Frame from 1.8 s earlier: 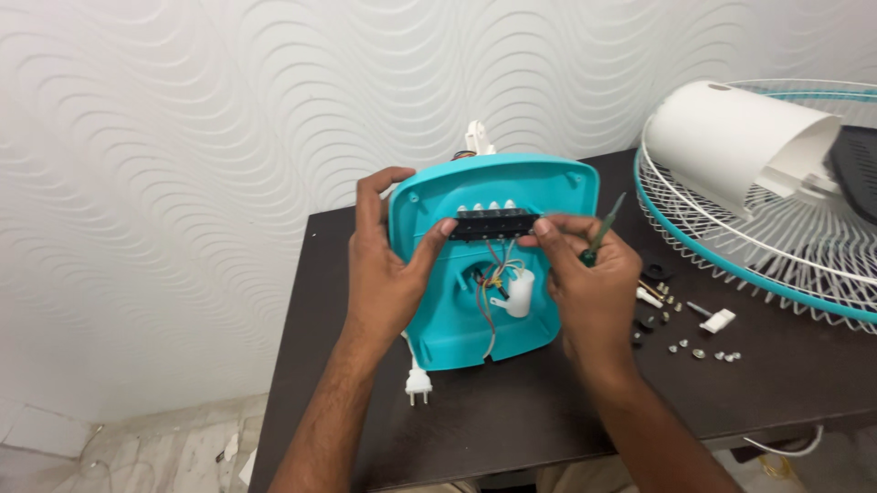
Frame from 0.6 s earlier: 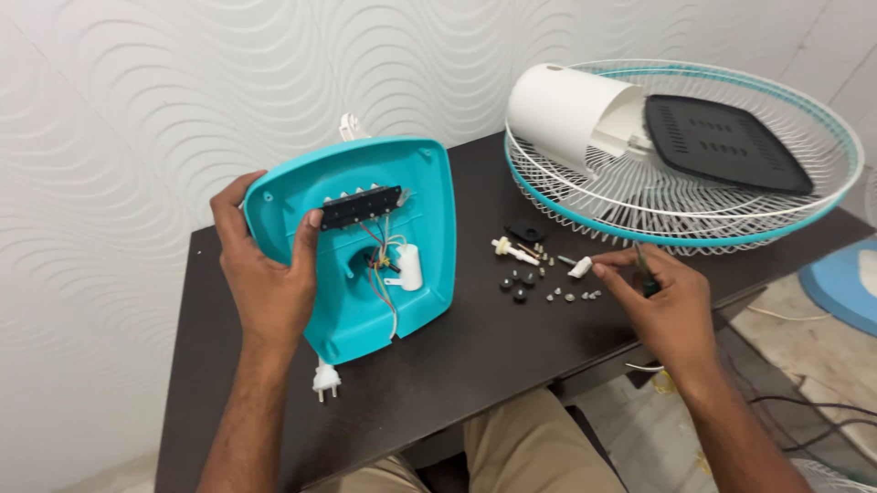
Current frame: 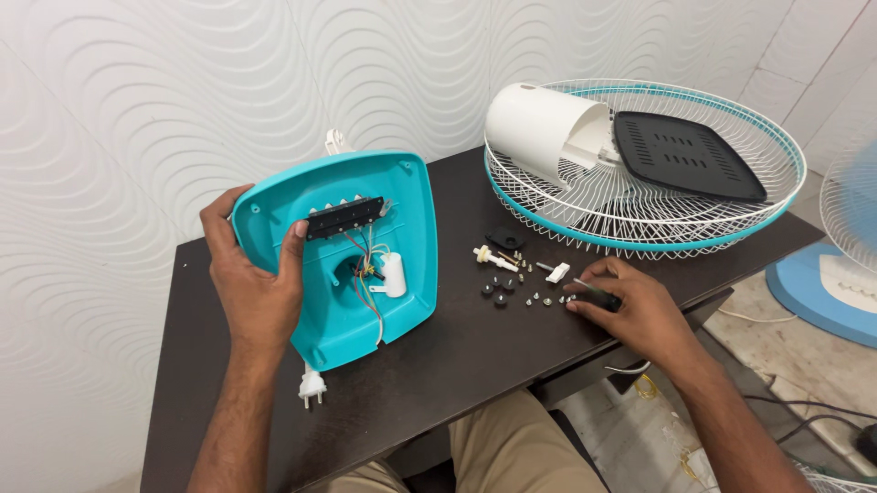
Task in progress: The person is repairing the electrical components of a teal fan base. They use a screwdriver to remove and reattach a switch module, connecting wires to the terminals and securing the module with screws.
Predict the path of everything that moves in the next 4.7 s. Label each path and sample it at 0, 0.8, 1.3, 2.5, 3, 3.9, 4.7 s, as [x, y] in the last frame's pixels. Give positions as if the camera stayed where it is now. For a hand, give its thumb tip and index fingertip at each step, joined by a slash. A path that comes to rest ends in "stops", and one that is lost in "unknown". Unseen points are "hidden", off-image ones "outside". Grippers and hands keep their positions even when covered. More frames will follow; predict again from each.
teal fan base: [343, 257] [350, 266] [344, 266] [350, 282] stops
green-handled screwdriver: [595, 294] [499, 266] [436, 219] [420, 230] [413, 222] [435, 213] [436, 222]
black switch module: [344, 218] [345, 223] [341, 224] [342, 236] [338, 223] [346, 232] [347, 231]
small silver screw: [562, 300] [465, 254] [390, 218] [385, 224] [379, 212] [389, 215] [387, 216]
right hand: [574, 309]/[574, 289] [462, 260]/[458, 241] [395, 222]/[401, 212] [389, 221]/[390, 212] [388, 220]/[386, 211] [388, 221]/[395, 205] [389, 225]/[395, 214]

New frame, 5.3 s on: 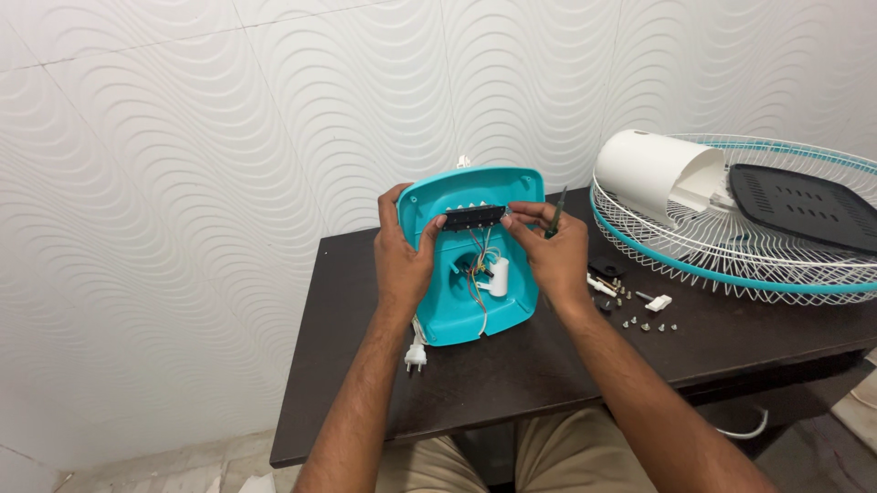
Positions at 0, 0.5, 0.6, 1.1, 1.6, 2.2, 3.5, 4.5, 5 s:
green-handled screwdriver: [556, 216] [554, 231] [553, 229] [539, 223] [536, 226] [538, 210] [573, 217] [548, 221] [544, 222]
right hand: [505, 220]/[511, 205] [511, 220]/[520, 210] [510, 219]/[519, 209] [512, 213]/[512, 205] [509, 215]/[513, 209] [503, 210]/[517, 205] [557, 232]/[568, 224] [552, 238]/[540, 211] [540, 232]/[538, 213]

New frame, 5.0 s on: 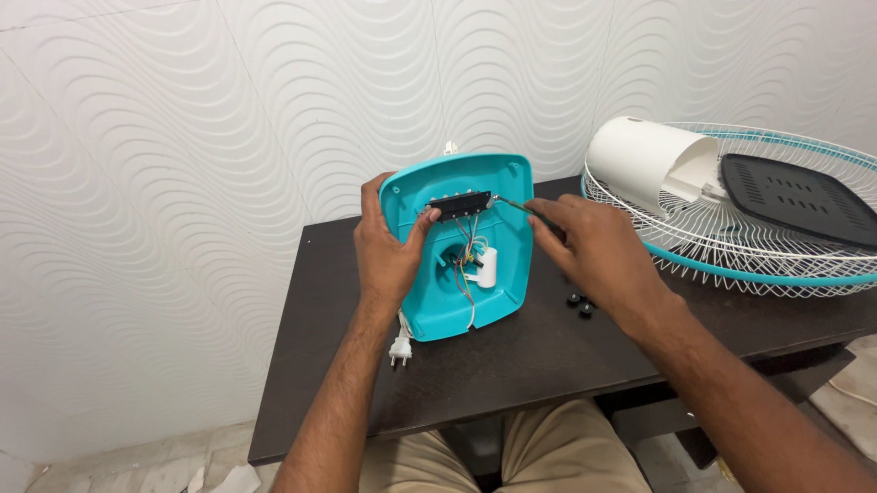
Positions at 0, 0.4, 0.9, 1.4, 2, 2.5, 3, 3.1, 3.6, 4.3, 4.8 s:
green-handled screwdriver: [534, 215] [533, 213] [525, 204] [518, 204] [527, 210] [519, 202] [529, 209] [527, 209] [527, 204] [526, 206] [520, 200]
left hand: [437, 209]/[400, 177] [436, 209]/[399, 178] [436, 208]/[398, 177] [436, 209]/[397, 177] [436, 209]/[395, 177] [436, 211]/[397, 179] [442, 215]/[382, 147] [458, 221]/[415, 133] [475, 218]/[490, 148] stops
right hand: [530, 225]/[528, 205] [526, 227]/[527, 202] [522, 211]/[525, 204] [531, 224]/[529, 207] [522, 220]/[530, 198] [527, 207]/[530, 198] [526, 220]/[524, 200] [524, 218]/[521, 199] stops

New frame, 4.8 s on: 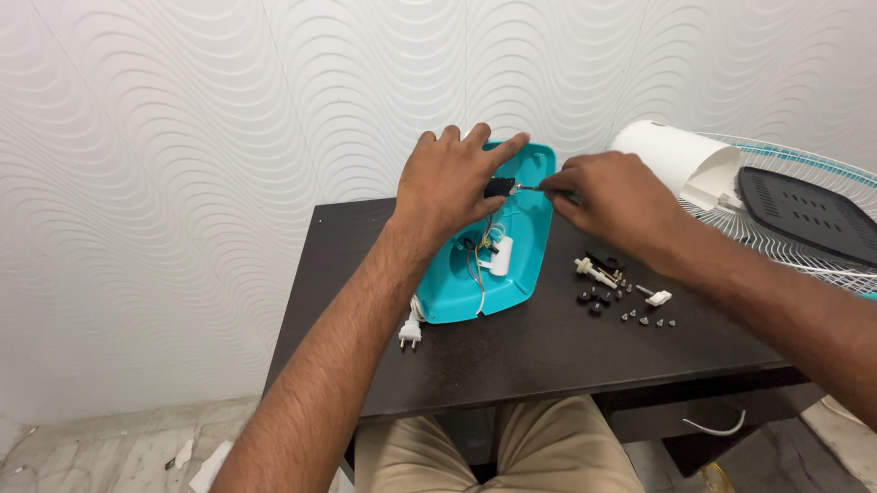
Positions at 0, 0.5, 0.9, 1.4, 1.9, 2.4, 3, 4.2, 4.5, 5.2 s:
green-handled screwdriver: [548, 190] [555, 188] [550, 188] [545, 190] [540, 191] [545, 190] [539, 191] [547, 192] [532, 192] [529, 187]
left hand: [498, 205]/[522, 133] [497, 206]/[521, 135] [498, 207]/[521, 135] [499, 206]/[522, 133] [493, 201]/[510, 125] [497, 201]/[497, 143] stops

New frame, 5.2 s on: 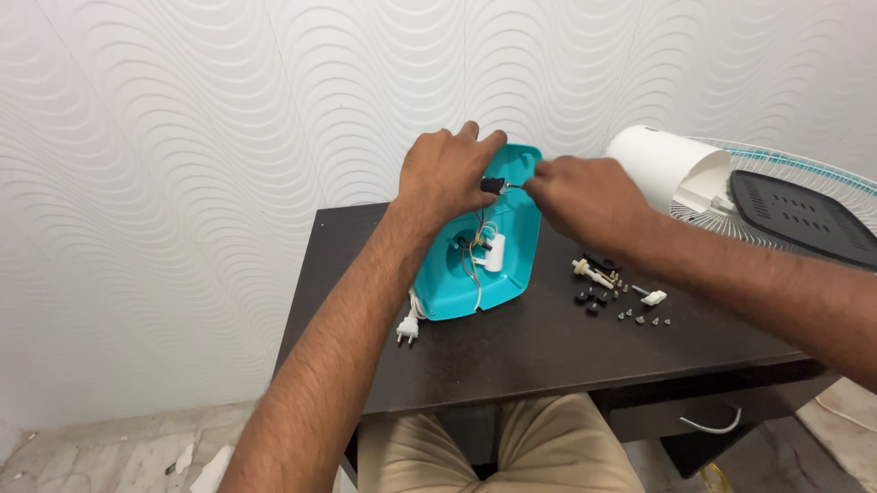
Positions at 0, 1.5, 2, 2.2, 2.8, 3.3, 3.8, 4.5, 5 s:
green-handled screwdriver: [525, 188] [531, 188] [523, 185] [530, 185] [524, 186] [528, 195] [520, 189] [525, 255] [529, 274]
left hand: [493, 199]/[492, 143] [492, 196]/[492, 139] [487, 196]/[488, 138] [486, 195]/[486, 137] [484, 198]/[485, 139] [485, 199]/[486, 138] [485, 199]/[488, 138] [484, 184]/[467, 105] [440, 195]/[406, 145]
right hand: [546, 203]/[541, 190] [530, 193]/[534, 182] [528, 191]/[527, 189] [524, 181]/[523, 184] [527, 194]/[525, 193] [520, 191]/[527, 194] [524, 201]/[521, 192] [521, 254]/[516, 257] [526, 279]/[520, 279]

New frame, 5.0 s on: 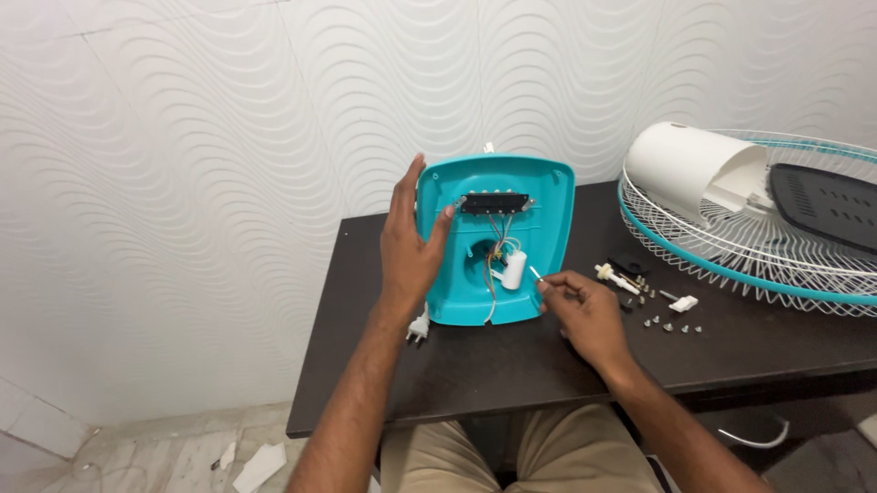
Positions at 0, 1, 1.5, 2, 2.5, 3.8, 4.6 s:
teal fan base: [493, 238] [482, 229] [478, 229] [491, 231] [500, 239] [489, 244] [497, 237]
green-handled screwdriver: [547, 283] [740, 281] [714, 316] [725, 315] [622, 264] [474, 198] [453, 207]
small silver screw: [685, 329] [685, 329] [682, 321] [688, 313] [581, 273] [449, 212] hidden
left hand: [452, 207]/[419, 159] [403, 233]/[419, 232] [407, 232]/[419, 262] [400, 232]/[407, 231] [465, 225]/[475, 151] [450, 218]/[453, 151] [453, 247]/[432, 211]
right hand: [543, 288]/[538, 289] [703, 278]/[710, 274] [687, 329]/[693, 309] [697, 320]/[703, 306] [590, 279]/[594, 273] [454, 217]/[457, 207] [452, 212]/[458, 204]

